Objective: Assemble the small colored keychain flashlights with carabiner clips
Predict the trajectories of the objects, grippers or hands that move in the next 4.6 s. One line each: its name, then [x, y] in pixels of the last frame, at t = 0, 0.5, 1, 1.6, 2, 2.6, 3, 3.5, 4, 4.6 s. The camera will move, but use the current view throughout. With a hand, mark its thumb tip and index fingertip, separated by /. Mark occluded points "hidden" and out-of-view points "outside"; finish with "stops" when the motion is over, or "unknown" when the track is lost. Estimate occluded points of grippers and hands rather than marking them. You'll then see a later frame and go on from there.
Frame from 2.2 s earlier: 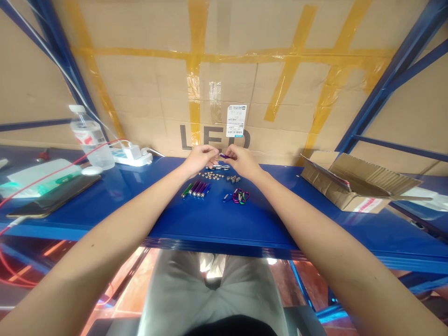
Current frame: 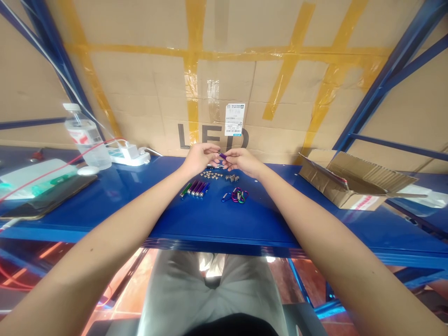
purple mini flashlight: [223, 156] [226, 156] [227, 157] [228, 156] [228, 156] [228, 156] [230, 165] [238, 169] stops
left hand: [220, 155]/[221, 151] [225, 157]/[227, 155] [227, 158]/[233, 155] [226, 156]/[228, 161] [221, 155]/[221, 152] [217, 177]/[220, 179] [216, 178]/[216, 182] [221, 179]/[220, 184] stops
right hand: [224, 160]/[223, 159] [225, 161]/[224, 157] [228, 161]/[224, 156] [229, 160]/[227, 155] [228, 160]/[228, 155] [226, 160]/[225, 156] [226, 168]/[221, 169] [233, 173]/[229, 172] stops

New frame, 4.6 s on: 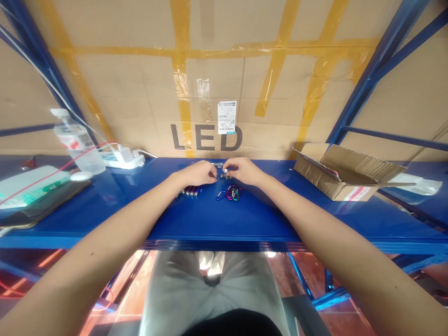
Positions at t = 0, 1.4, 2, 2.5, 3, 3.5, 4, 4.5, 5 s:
left hand: [215, 179]/[215, 182] [221, 168]/[227, 170] [211, 167]/[217, 168] [215, 174]/[217, 175] [212, 178]/[214, 181] [212, 179]/[213, 181] [225, 164]/[227, 165] [226, 166]/[227, 168] [225, 167]/[229, 162]

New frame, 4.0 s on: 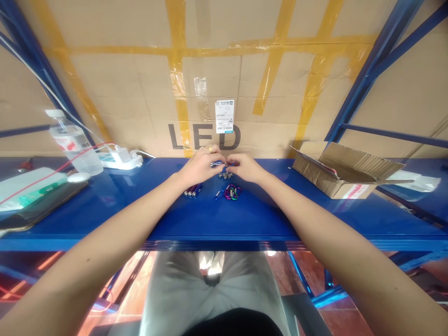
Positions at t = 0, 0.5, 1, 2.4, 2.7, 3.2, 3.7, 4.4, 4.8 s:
purple mini flashlight: [232, 163] [233, 163] [231, 163] [214, 159] [218, 161] stops
right hand: [226, 169]/[225, 169] [225, 170]/[225, 169] [223, 169]/[223, 168] [231, 157]/[229, 159] [228, 160]/[227, 161] [228, 160]/[228, 162] [224, 161]/[228, 164] [222, 159]/[230, 164] [224, 159]/[231, 161]

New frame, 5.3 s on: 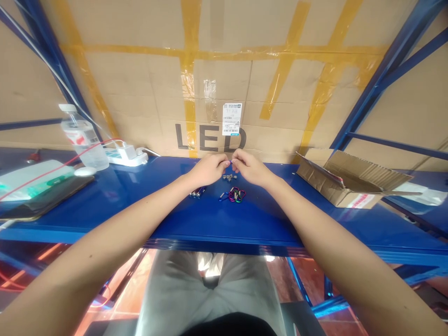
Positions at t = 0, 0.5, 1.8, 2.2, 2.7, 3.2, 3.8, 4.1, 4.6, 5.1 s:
purple mini flashlight: [227, 162] [228, 162] [229, 161] [230, 161] [229, 160] [230, 158] [228, 159] [229, 159] [227, 154] [215, 151]
silver flashlight end cap with ring: [232, 161] [233, 162] [234, 161] [234, 161] [233, 160] [235, 157] [234, 158] [234, 159] [233, 154] [219, 151]
left hand: [228, 161]/[225, 171] [230, 162]/[229, 168] [226, 161]/[227, 165] [218, 162]/[228, 167] [227, 159]/[229, 162] [229, 157]/[231, 160] [228, 158]/[230, 161] [227, 159]/[229, 162] [224, 156]/[226, 157] [216, 155]/[221, 148]
right hand: [234, 160]/[235, 164] [236, 160]/[240, 170] [234, 164]/[242, 163] [235, 166]/[242, 162] [233, 163]/[242, 163] [234, 162]/[243, 161] [234, 162]/[242, 163] [234, 162]/[242, 163] [233, 155]/[235, 164] [245, 188]/[239, 185]

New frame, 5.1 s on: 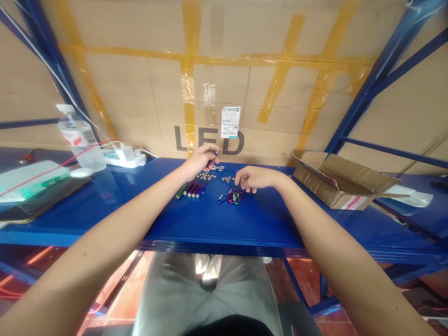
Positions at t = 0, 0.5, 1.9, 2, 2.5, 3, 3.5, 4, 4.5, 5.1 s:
purple mini flashlight: [214, 153] [216, 157] [221, 162] [221, 162] [222, 164] [227, 167] stops
silver flashlight end cap with ring: [218, 153] [221, 159] [229, 162] [228, 162] [228, 165] [229, 166] [231, 167] stops
pink-red carabiner clip: [240, 193] [241, 192] [238, 169] [236, 169] stops
left hand: [215, 157]/[220, 151] [217, 163]/[222, 159] [234, 168]/[235, 167] [233, 167]/[233, 168] [227, 166]/[227, 168] [231, 169]/[230, 173] [230, 171]/[228, 175] [226, 168]/[229, 168] [227, 171]/[228, 174] [226, 168]/[228, 170]
right hand: [243, 190]/[237, 187] [243, 196]/[243, 194] [232, 171]/[230, 163] [230, 172]/[230, 166] [233, 169]/[231, 173] [234, 173]/[233, 173] [232, 173]/[234, 174] stops

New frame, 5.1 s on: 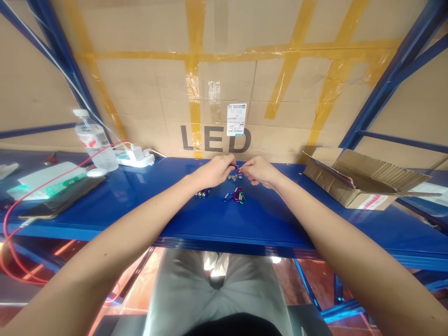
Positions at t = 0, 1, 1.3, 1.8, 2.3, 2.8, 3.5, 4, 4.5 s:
purple mini flashlight: [232, 166] [230, 162] [230, 164] [229, 162] [228, 160] [229, 161] [235, 162] [230, 161] [222, 163]
silver flashlight end cap with ring: [237, 168] [235, 165] [235, 164] [236, 161] [235, 159] [236, 160] [237, 161] [237, 162] [230, 163]
left hand: [232, 166]/[234, 168] [227, 161]/[233, 158] [234, 165]/[233, 169] [236, 166]/[233, 168] [235, 163]/[232, 166] [234, 163]/[234, 166] [229, 165]/[233, 166] [224, 162]/[229, 161] [218, 165]/[220, 164]
right hand: [236, 173]/[241, 173] [235, 169]/[237, 170] [234, 168]/[239, 167] [237, 160]/[240, 163] [235, 161]/[243, 163] [238, 164]/[244, 163] [240, 164]/[245, 166] [236, 161]/[238, 162] [237, 164]/[236, 166]

